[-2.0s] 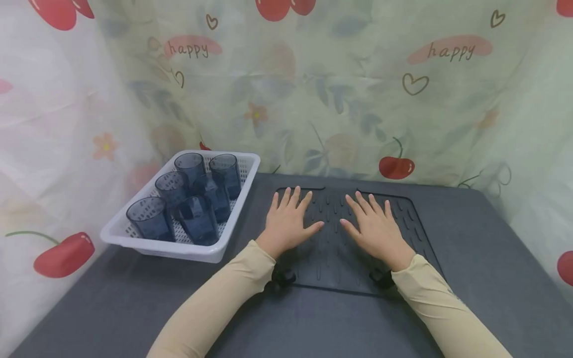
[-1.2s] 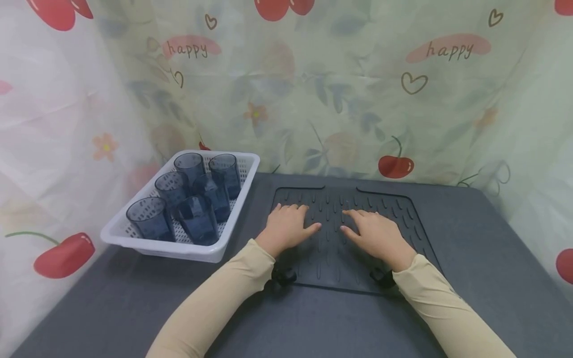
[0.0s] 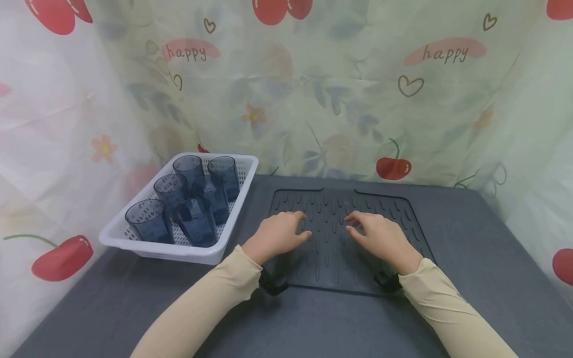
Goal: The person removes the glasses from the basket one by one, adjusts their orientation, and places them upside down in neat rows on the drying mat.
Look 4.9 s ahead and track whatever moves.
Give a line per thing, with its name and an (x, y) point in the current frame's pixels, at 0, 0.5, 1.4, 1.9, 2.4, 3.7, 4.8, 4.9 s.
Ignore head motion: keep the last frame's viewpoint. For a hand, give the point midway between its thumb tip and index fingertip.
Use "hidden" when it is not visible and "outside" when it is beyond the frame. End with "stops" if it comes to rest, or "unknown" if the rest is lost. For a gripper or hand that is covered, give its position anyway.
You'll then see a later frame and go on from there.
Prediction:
left hand: (308, 222) (296, 205) (199, 181) (158, 187) (161, 194) (157, 202) (160, 206) (162, 206)

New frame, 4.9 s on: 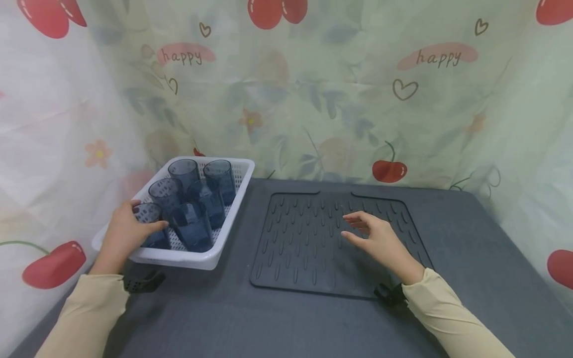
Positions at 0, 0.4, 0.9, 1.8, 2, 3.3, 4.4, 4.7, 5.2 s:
translucent dark blue glass: (150, 226) (154, 224) (153, 224) (151, 219) (144, 214) (186, 175) (272, 192) (288, 196) (304, 208)
left hand: (156, 210) (159, 211) (160, 211) (154, 203) (149, 195) (173, 159) (251, 180) (267, 185) (285, 196)
right hand: (341, 225) (341, 226) (340, 228) (342, 227) (342, 226) (341, 224) (341, 212) (340, 209) (334, 212)

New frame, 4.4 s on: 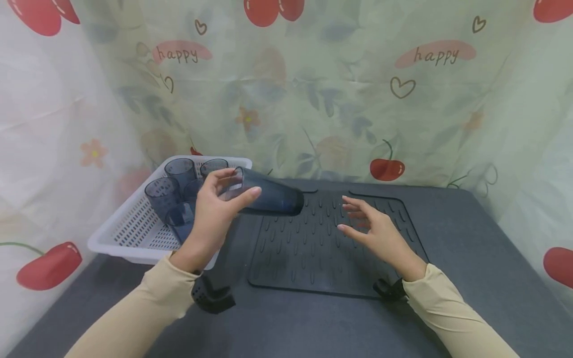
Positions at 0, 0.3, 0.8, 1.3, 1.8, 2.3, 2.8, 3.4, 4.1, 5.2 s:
translucent dark blue glass: (266, 195) (281, 198) (299, 210) (307, 214) (312, 216) (312, 215) (315, 218) (322, 225) (328, 225) (340, 221)
left hand: (247, 180) (264, 185) (282, 196) (289, 201) (292, 202) (292, 201) (293, 203) (302, 224) (309, 232) (293, 239)
right hand: (338, 211) (337, 209) (331, 211) (324, 214) (322, 217) (323, 218) (326, 220) (337, 217) (335, 211) (342, 203)

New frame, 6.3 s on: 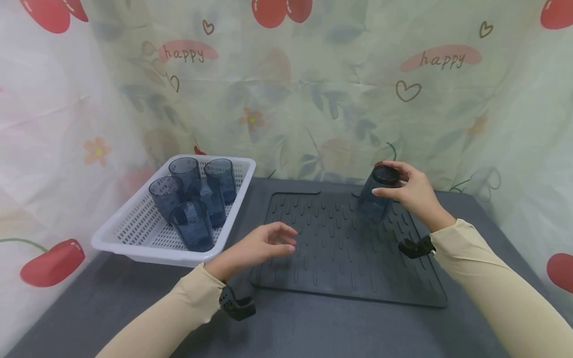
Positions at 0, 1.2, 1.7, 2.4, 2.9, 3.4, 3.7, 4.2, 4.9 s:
translucent dark blue glass: (379, 193) (395, 199) stops
left hand: (296, 239) (294, 238) (295, 238) (296, 239) (296, 238) (294, 235) (287, 229) (249, 201) (195, 189)
right hand: (374, 175) (392, 179) (392, 180) stops

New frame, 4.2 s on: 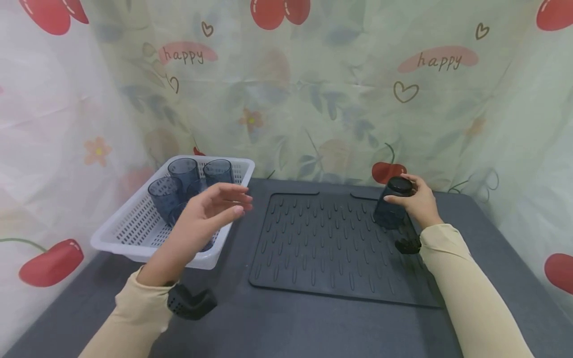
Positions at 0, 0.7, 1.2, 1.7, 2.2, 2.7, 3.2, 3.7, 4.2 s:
left hand: (247, 201) (194, 189) (182, 192) (187, 196) (194, 199) (199, 203) (200, 208) stops

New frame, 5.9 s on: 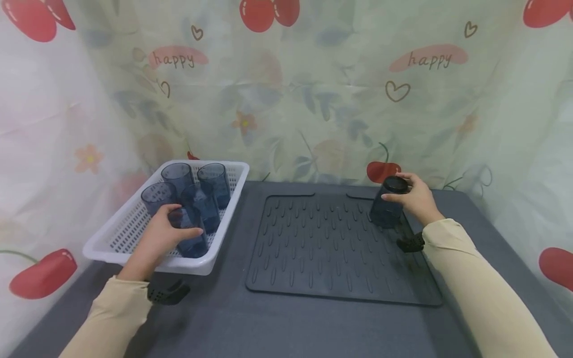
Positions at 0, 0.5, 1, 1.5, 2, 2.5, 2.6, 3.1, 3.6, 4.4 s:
translucent dark blue glass: (188, 233) (188, 233) (185, 219) (197, 204) (238, 201) (272, 206) (277, 208) (293, 215) (298, 217) (307, 222)
left hand: (194, 216) (198, 218) (193, 201) (192, 187) (219, 190) (249, 198) (255, 199) (272, 204) (277, 204) (286, 212)
right hand: (386, 183) (389, 176) (390, 168) (380, 169) (359, 177) (336, 197) (332, 201) (316, 217) (313, 220) (321, 221)

